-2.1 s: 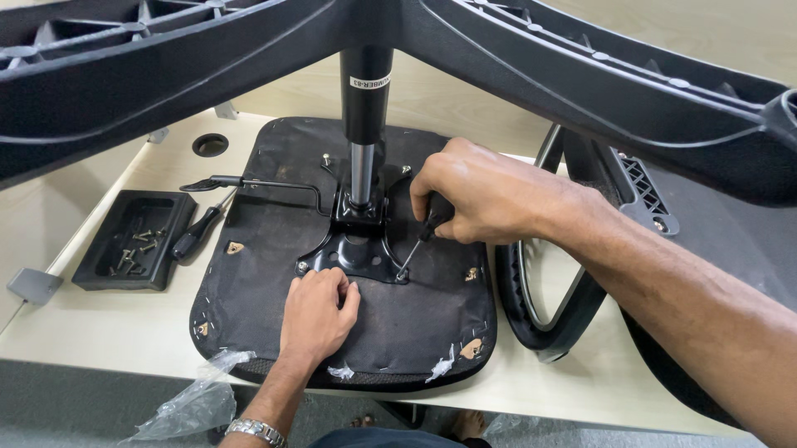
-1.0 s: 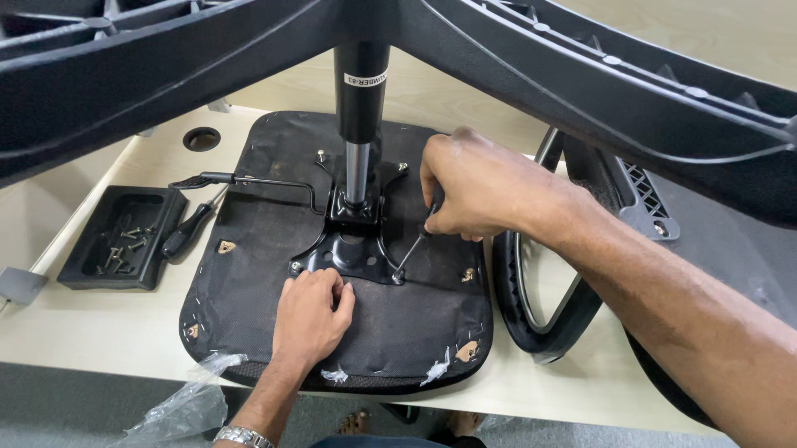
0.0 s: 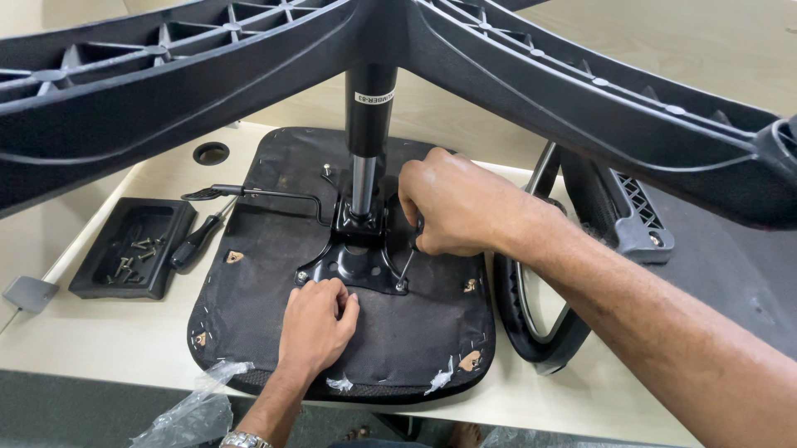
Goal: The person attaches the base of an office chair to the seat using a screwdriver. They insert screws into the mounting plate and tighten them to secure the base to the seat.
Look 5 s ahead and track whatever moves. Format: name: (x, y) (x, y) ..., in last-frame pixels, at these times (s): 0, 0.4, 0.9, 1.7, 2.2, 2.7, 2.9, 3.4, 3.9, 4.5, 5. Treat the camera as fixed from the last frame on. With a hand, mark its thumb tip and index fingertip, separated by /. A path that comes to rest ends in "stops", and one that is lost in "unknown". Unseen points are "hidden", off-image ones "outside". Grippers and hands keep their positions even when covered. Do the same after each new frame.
black-handled screwdriver: (418, 234) (417, 237) (419, 241) (365, 232) (314, 230) (306, 224) (289, 217) (273, 214) (276, 208) (287, 204) (270, 213)
left hand: (356, 298)/(344, 309) (306, 272)/(288, 275) (306, 277)/(296, 269) (309, 283)/(299, 275) (306, 282)/(301, 276) (308, 282)/(303, 274) stops
right hand: (433, 229)/(428, 218) (432, 231)/(427, 218) (433, 235)/(434, 217) (382, 225)/(381, 200) (334, 225)/(321, 211) (325, 223)/(304, 214) (295, 234)/(272, 200) (266, 222)/(248, 175) (240, 191)/(261, 145) (252, 176)/(253, 142) (219, 205)/(237, 143)

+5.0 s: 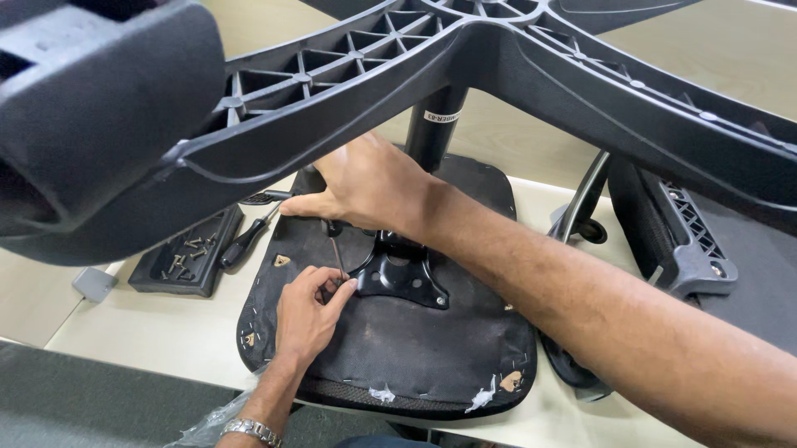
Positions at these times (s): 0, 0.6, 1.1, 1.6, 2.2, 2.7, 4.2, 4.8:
black-handled screwdriver: (330, 221) (323, 221) (336, 217) (347, 213) (342, 222) (348, 219) (332, 214) (336, 214)
left hand: (353, 284)/(343, 282) (350, 281)/(343, 278) (349, 280)/(341, 277) (354, 284)/(340, 281) (349, 281)/(337, 283) (352, 280)/(337, 287) (349, 284)/(338, 279) (337, 290)/(324, 277)
right hand: (284, 211)/(303, 152) (297, 208)/(322, 178) (298, 192)/(314, 163) (323, 187)/(354, 161) (321, 211)/(323, 182) (309, 191)/(350, 169) (306, 185)/(314, 151) (319, 209)/(326, 149)

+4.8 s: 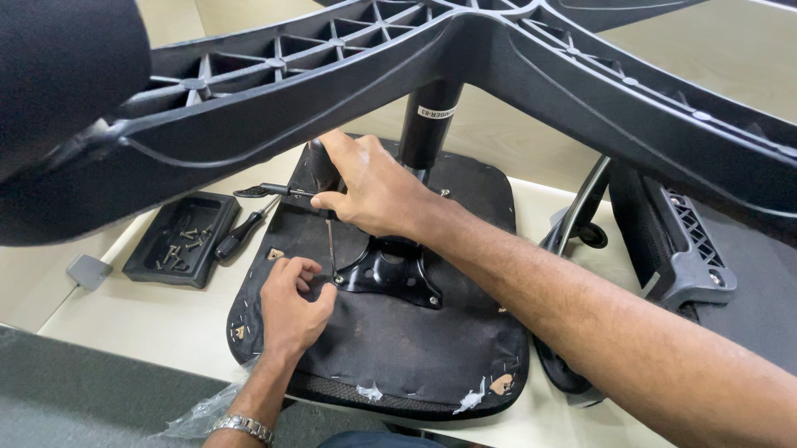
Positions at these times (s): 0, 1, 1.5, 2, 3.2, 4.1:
black-handled screwdriver: (327, 208) (345, 199) (337, 206) (338, 211) (324, 210) (329, 213)
left hand: (329, 285)/(316, 271) (314, 295)/(301, 266) stops
right hand: (311, 202)/(318, 142) (332, 180)/(354, 74) (315, 196)/(337, 102) (312, 200)/(337, 143) (306, 177)/(335, 155) (283, 181)/(317, 166)

